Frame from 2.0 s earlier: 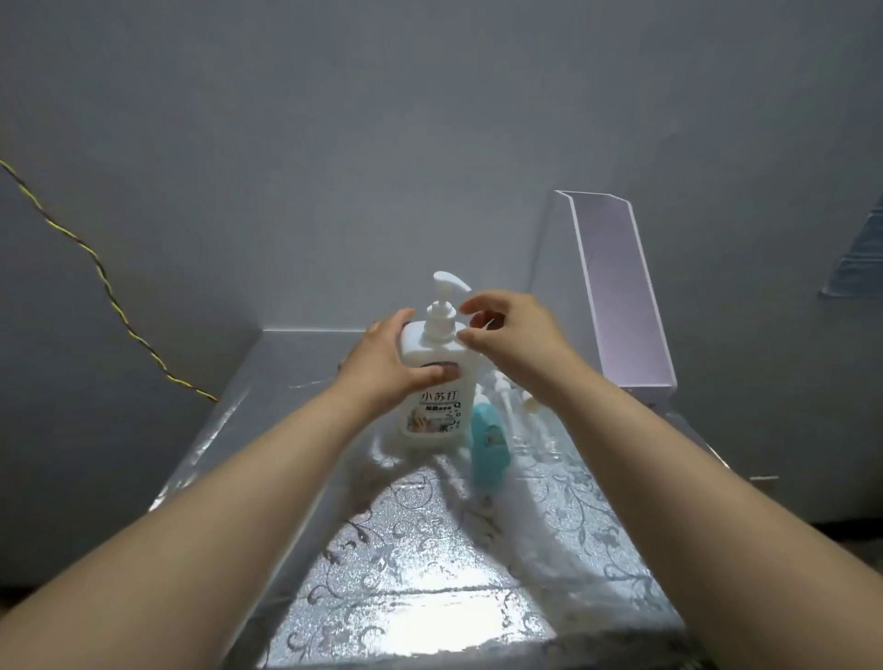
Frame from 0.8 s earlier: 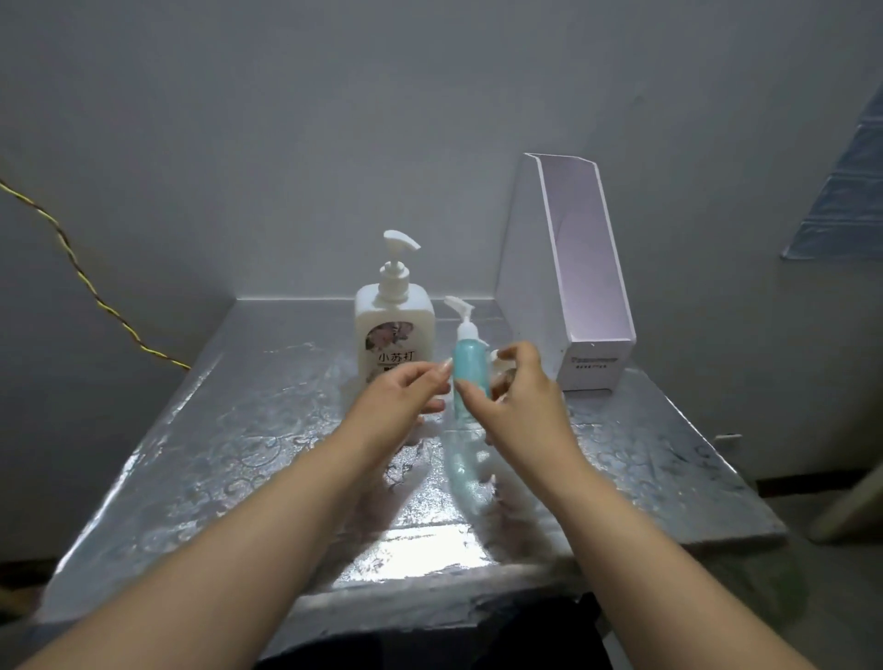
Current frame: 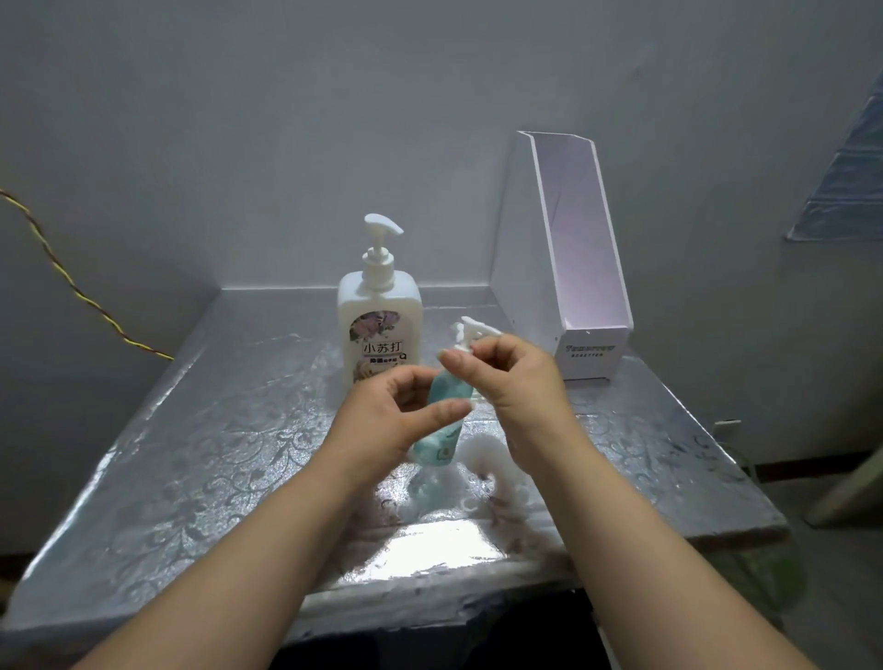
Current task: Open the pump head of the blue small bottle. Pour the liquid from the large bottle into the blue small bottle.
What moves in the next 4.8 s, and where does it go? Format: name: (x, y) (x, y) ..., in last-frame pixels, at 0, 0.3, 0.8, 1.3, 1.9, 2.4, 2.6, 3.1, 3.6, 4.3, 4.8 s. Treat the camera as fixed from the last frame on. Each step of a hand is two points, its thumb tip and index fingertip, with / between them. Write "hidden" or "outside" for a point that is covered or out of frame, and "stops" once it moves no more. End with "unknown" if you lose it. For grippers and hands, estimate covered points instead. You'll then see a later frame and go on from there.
small blue bottle: (443, 414) (442, 415) (427, 411) (425, 410) (425, 410) (415, 406) (411, 407) (382, 371) (359, 362) (351, 348) (323, 300)
small white pump head with tube: (466, 340) (466, 342) (451, 345) (449, 351) (449, 349) (467, 339) (469, 337) (478, 366) (449, 390) (453, 394) (456, 397)
left hand: (470, 413)/(457, 387) (478, 418)/(454, 386) (470, 413)/(435, 383) (468, 410)/(431, 382) (470, 413)/(427, 387) (457, 415)/(424, 386) (451, 419)/(419, 383) (420, 370)/(388, 346) (385, 355)/(371, 336) (384, 365)/(353, 319) (362, 321)/(338, 287)
right hand: (437, 361)/(467, 362) (439, 366)/(466, 358) (441, 359)/(446, 349) (440, 368)/(447, 352) (442, 360)/(442, 353) (456, 346)/(450, 336) (457, 341)/(454, 330) (472, 367)/(474, 361) (451, 381)/(468, 356) (339, 350)/(369, 336) (400, 195)/(384, 181)

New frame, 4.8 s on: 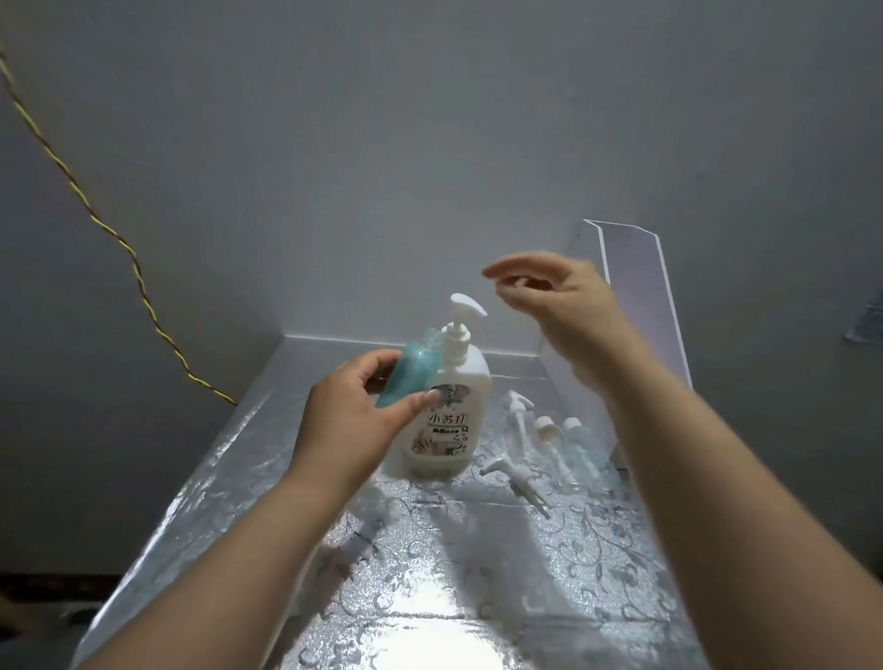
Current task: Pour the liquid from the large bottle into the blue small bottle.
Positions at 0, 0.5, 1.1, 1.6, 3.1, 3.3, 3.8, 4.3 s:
small blue bottle: (411, 374) (407, 364) (401, 358) (407, 342) (400, 341) stops
left hand: (442, 397)/(422, 361) (433, 386)/(415, 353) (428, 383)/(405, 347) (433, 365)/(414, 330) (404, 371)/(384, 327) (400, 373)/(379, 323) (399, 377)/(382, 331) (395, 374)/(380, 333)
right hand: (493, 285)/(481, 271) (442, 296)/(462, 314) (445, 315)/(439, 302) (442, 307)/(438, 298) (435, 300)/(430, 308) (423, 281)/(421, 304) (433, 297)/(430, 307) (433, 307)/(424, 311)

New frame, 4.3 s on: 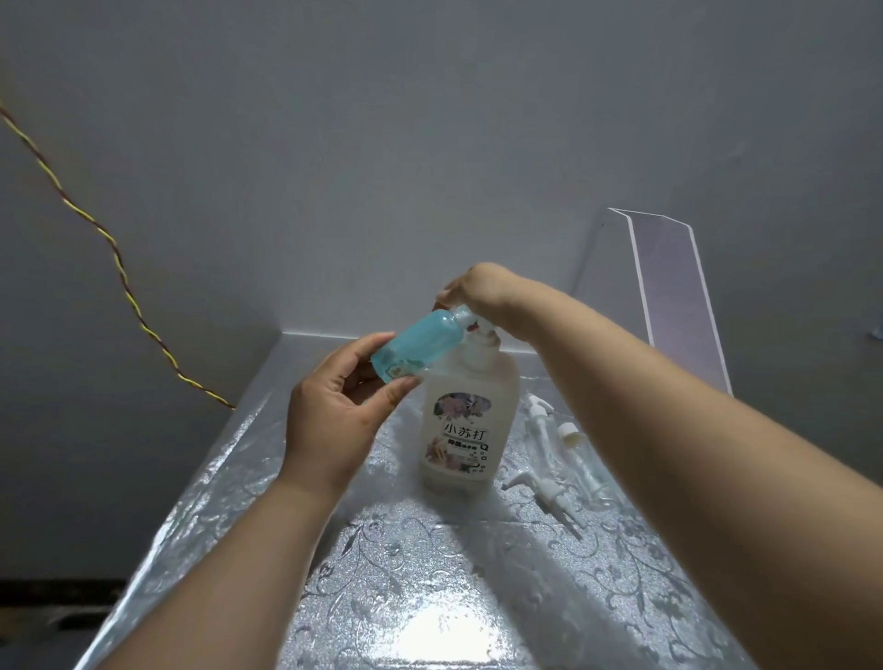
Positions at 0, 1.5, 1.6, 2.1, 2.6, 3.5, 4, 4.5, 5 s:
right hand: (451, 304)/(439, 309) (442, 305)/(447, 308) (444, 299)/(445, 309) (451, 308)/(444, 312) (442, 288)/(449, 305) (455, 312)/(453, 312) (458, 299)/(453, 309) (461, 302)/(456, 303) (452, 296)/(442, 308)

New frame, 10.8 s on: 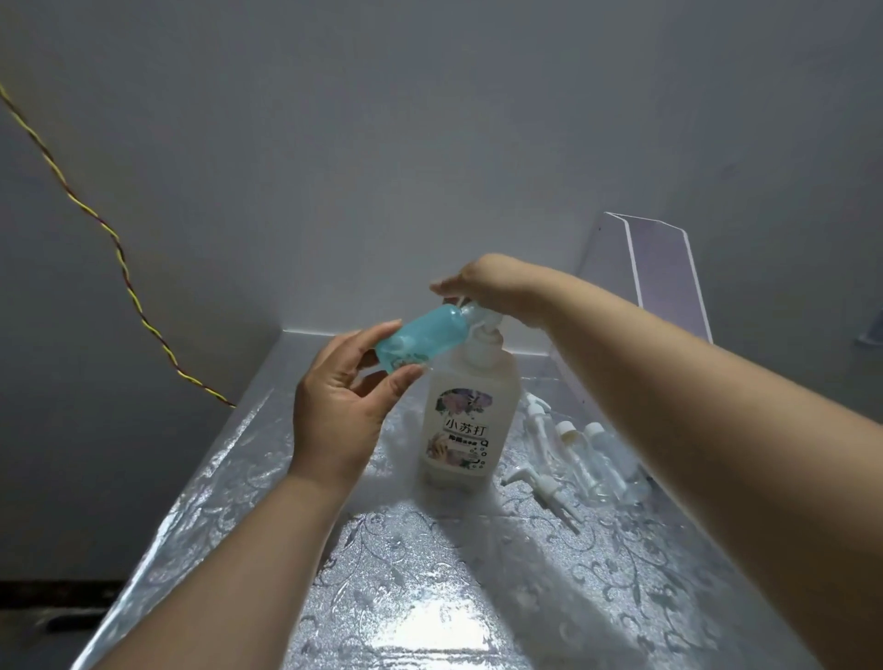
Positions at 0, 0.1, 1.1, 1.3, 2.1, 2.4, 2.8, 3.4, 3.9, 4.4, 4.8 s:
right hand: (433, 284)/(445, 306) (436, 289)/(443, 302) (448, 304)/(450, 309) (434, 269)/(444, 305) (442, 293)/(451, 304) (444, 305)/(448, 311) (446, 304)/(451, 310) (450, 302)/(457, 310) (436, 282)/(449, 307) (447, 306)/(447, 311) (446, 298)/(448, 306)

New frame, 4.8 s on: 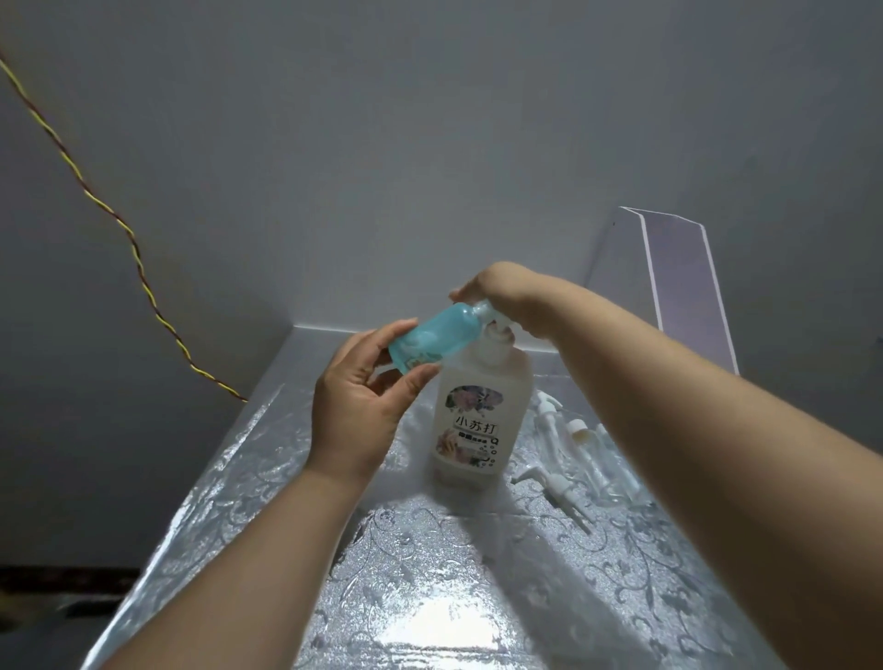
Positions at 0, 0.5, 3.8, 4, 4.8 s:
right hand: (457, 294)/(458, 302) (447, 279)/(457, 304) unknown

